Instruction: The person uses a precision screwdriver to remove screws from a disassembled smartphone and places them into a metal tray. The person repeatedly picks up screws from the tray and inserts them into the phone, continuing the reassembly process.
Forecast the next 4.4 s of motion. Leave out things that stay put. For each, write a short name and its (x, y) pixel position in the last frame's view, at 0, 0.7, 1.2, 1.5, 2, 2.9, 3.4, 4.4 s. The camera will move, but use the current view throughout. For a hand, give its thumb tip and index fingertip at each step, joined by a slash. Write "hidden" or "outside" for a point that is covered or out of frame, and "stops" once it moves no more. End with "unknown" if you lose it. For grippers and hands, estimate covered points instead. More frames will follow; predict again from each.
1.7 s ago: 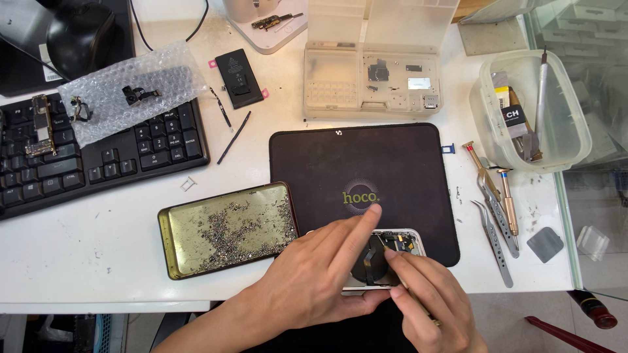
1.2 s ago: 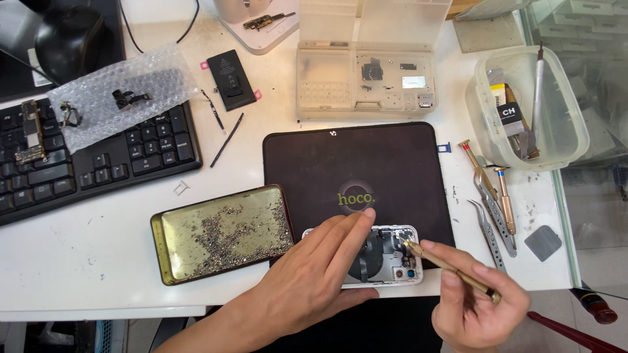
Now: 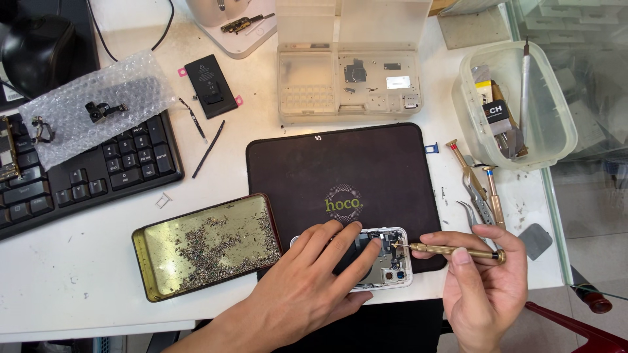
gold precision screwdriver: (453, 251) (452, 253) (452, 252) (453, 252) (457, 253) (452, 254) (440, 265) (423, 258)
left hand: (367, 300)/(374, 243) (369, 300)/(369, 252) (370, 301)/(370, 253) (369, 300)/(370, 253) (369, 299)/(377, 250) (363, 300)/(386, 254) (367, 296)/(356, 225) (370, 294)/(356, 215)
right hand: (462, 250)/(479, 222) (462, 253)/(475, 229) (464, 251)/(478, 228) (465, 252)/(479, 227) (467, 252)/(484, 225) (459, 253)/(481, 230) (438, 262)/(468, 247) (417, 259)/(429, 240)

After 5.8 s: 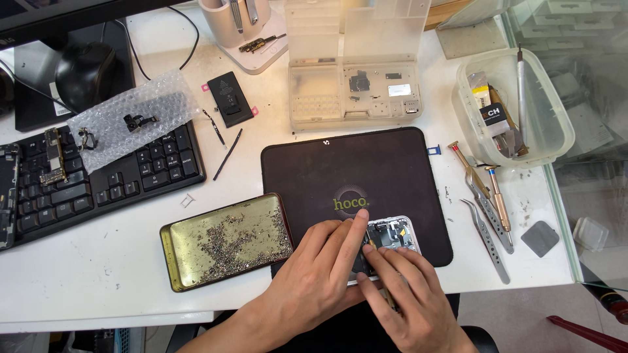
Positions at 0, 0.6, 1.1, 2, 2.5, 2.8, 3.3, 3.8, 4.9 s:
gold precision screwdriver: (381, 267) (380, 268) (381, 266) (383, 270) (382, 274) (383, 272) (429, 264) (423, 267) (455, 244)
left hand: (363, 288)/(360, 212) (367, 288)/(360, 211) (372, 295)/(359, 211) (371, 292)/(361, 211) (370, 290)/(360, 210) (369, 292)/(357, 210) (375, 292)/(354, 207) (378, 278)/(373, 260) (275, 254)/(280, 219)
right hand: (371, 295)/(363, 273) (366, 291)/(364, 272) (373, 286)/(373, 269) (377, 282)/(372, 269) (376, 285)/(370, 270) (378, 286)/(375, 270) (446, 271)/(441, 245) (447, 266)/(431, 243) (472, 248)/(468, 221)

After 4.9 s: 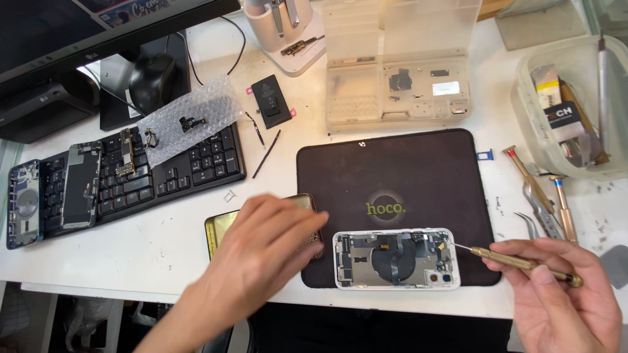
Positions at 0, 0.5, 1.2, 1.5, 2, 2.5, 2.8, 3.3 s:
gold precision screwdriver: (520, 264) (489, 246) (340, 197) (339, 211) (340, 208) (343, 209) stops
left hand: (314, 251)/(321, 218) (262, 256)/(264, 235) (273, 266)/(265, 245) (275, 270)/(267, 242) (271, 260)/(258, 245) (267, 259)/(260, 239) (268, 259)/(262, 237) (262, 259)/(251, 244)
right hand: (542, 271)/(540, 239) (492, 244)/(507, 217) (341, 204)/(338, 158) (341, 218)/(334, 176) (341, 214)/(336, 175) (344, 215)/(338, 177) stops

